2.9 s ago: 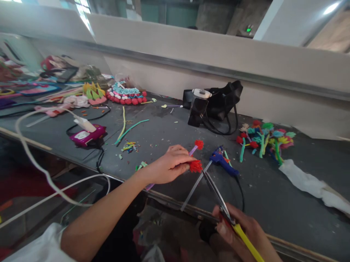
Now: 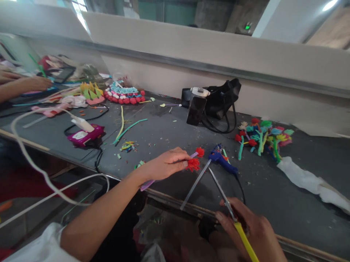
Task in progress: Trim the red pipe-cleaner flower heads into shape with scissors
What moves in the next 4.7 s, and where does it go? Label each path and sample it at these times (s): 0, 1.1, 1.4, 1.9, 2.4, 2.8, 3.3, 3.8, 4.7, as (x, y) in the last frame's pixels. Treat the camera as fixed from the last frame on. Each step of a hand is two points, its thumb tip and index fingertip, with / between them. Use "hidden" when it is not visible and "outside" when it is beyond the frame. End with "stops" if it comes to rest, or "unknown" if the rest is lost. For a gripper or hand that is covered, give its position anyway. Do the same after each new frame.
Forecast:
scissors with yellow and red handles: (234, 217) (225, 206) (225, 207) (223, 209) (224, 209) (228, 206) (233, 218) (228, 223) (228, 224)
red pipe-cleaner flowers on purple stem: (191, 162) (192, 166) (192, 167) (190, 169) (190, 169) (190, 168) (190, 168) (190, 170) (190, 173)
left hand: (189, 164)/(192, 168) (189, 169)/(193, 172) (189, 170)/(193, 173) (188, 172)/(192, 175) (188, 172)/(191, 176) (188, 170)/(191, 175) (187, 170)/(192, 173) (187, 172)/(192, 176) (187, 176)/(191, 181)
right hand: (219, 216)/(222, 210) (221, 210)/(224, 201) (220, 211)/(224, 204) (220, 212)/(222, 204) (222, 213)/(222, 204) (226, 208)/(227, 199) (222, 221)/(220, 210) (220, 226)/(216, 220) (218, 229)/(216, 226)

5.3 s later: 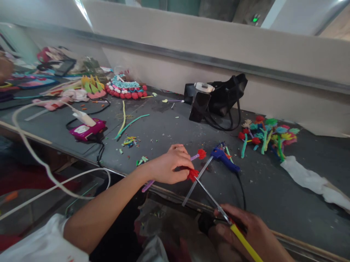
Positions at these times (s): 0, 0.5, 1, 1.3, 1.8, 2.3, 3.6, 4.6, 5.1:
scissors with yellow and red handles: (228, 220) (228, 219) (228, 219) (229, 221) (240, 220) (238, 204) (230, 216) (227, 213) (228, 213)
red pipe-cleaner flowers on purple stem: (191, 170) (191, 170) (191, 170) (191, 170) (197, 170) (200, 171) (196, 154) (195, 156) (195, 157)
left hand: (188, 173)/(192, 178) (188, 173)/(191, 178) (189, 173)/(191, 178) (189, 173)/(192, 179) (194, 172)/(200, 170) (201, 167)/(206, 164) (201, 170)/(206, 160) (200, 166)/(205, 160) (200, 166)/(205, 161)
right hand: (219, 226)/(215, 220) (219, 226)/(215, 221) (218, 226)/(216, 223) (219, 225)/(218, 226) (226, 219)/(223, 214) (229, 202)/(232, 192) (217, 215)/(215, 210) (216, 213)/(218, 202) (217, 213)/(218, 203)

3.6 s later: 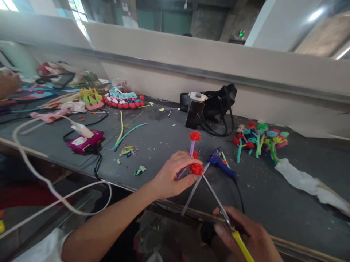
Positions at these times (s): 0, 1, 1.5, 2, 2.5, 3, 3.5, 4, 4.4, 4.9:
scissors with yellow and red handles: (230, 223) (227, 221) (228, 221) (226, 220) (226, 220) (226, 220) (229, 219) (230, 213) (226, 213) (223, 211)
red pipe-cleaner flowers on purple stem: (193, 162) (192, 164) (192, 164) (192, 164) (192, 164) (192, 165) (193, 164) (192, 169) (193, 180) (197, 183)
left hand: (198, 177)/(203, 167) (197, 174)/(202, 167) (198, 174)/(202, 168) (197, 172)/(200, 167) (197, 172)/(202, 168) (196, 172)/(201, 168) (199, 175)/(201, 168) (197, 179)/(201, 172) (195, 176)/(205, 177) (202, 179)/(207, 178)
right hand: (217, 224)/(215, 218) (216, 222)/(218, 209) (217, 222)/(218, 210) (215, 222)/(217, 209) (216, 222)/(218, 209) (217, 221)/(218, 211) (219, 220)/(220, 213) (219, 213)/(222, 203) (219, 210)/(224, 201) (221, 210)/(222, 201)

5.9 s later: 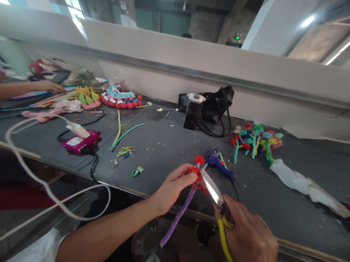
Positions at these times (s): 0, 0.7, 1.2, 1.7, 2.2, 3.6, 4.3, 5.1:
scissors with yellow and red handles: (223, 208) (221, 207) (219, 208) (217, 213) (219, 213) (218, 215) (224, 207) (236, 206)
red pipe-cleaner flowers on purple stem: (196, 183) (196, 185) (195, 184) (194, 181) (197, 182) (201, 190) (195, 184) (195, 179)
left hand: (199, 173)/(203, 177) (200, 174)/(203, 179) (198, 172)/(202, 179) (195, 168)/(200, 173) (193, 167)/(202, 172) (198, 175)/(208, 178) (201, 172)/(203, 176) (194, 182)/(201, 179)
right hand: (223, 209)/(224, 198) (226, 212)/(222, 196) (220, 210)/(220, 198) (210, 213)/(212, 205) (212, 212)/(215, 205) (213, 214)/(211, 205) (229, 215)/(225, 193) (222, 203)/(223, 196)

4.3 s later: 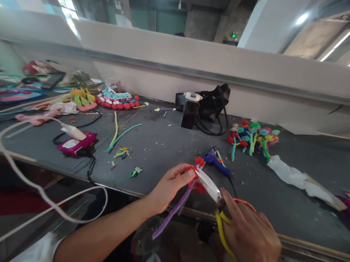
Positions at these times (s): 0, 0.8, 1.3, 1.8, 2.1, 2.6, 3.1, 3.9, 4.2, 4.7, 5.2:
scissors with yellow and red handles: (222, 205) (234, 203) (241, 203) (228, 201) (226, 205) (224, 208) (223, 208) (225, 212) (224, 212) (223, 211) (223, 215)
red pipe-cleaner flowers on purple stem: (192, 183) (192, 178) (212, 207) (200, 205) (196, 196) (196, 196) (195, 197) (191, 191) (190, 190) (192, 192) (193, 195)
left hand: (198, 171)/(200, 175) (191, 181)/(198, 178) (205, 194)/(210, 199) (207, 189)/(209, 194) (202, 181)/(203, 183) (203, 183)/(203, 184) (205, 184)/(204, 187) (202, 183)/(195, 184) (201, 182)/(193, 182) (204, 188)/(193, 186) (205, 190)/(195, 189)
right hand: (227, 212)/(222, 191) (219, 201)/(221, 194) (224, 201)/(222, 205) (214, 198)/(214, 190) (220, 203)/(223, 192) (223, 208)/(221, 196) (219, 209)/(219, 196) (219, 208)/(219, 198) (220, 210)/(221, 198) (220, 209)/(221, 198) (218, 212)/(218, 202)

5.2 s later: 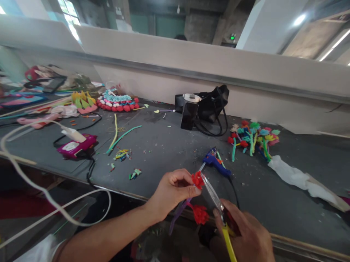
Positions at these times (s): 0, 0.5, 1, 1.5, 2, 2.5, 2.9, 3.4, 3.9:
scissors with yellow and red handles: (223, 217) (221, 220) (220, 216) (227, 210) (225, 215) (224, 216) (224, 216) (227, 219) (229, 213)
red pipe-cleaner flowers on purple stem: (192, 197) (193, 198) (195, 200) (198, 207) (194, 195) (197, 201) (198, 205) (199, 209) (195, 198)
left hand: (204, 191)/(195, 191) (205, 194)/(193, 192) (206, 196)/(194, 195) (211, 203)/(202, 202) (202, 186)/(202, 187) (206, 194)/(206, 195) (209, 199)/(207, 199) (211, 201)/(208, 203) (203, 189)/(205, 197)
right hand: (218, 214)/(218, 204) (220, 222)/(216, 210) (215, 214)/(216, 206) (221, 210)/(222, 205) (217, 212)/(219, 205) (218, 213)/(218, 204) (217, 214)/(218, 204) (218, 216)/(217, 212) (219, 212)/(223, 202)

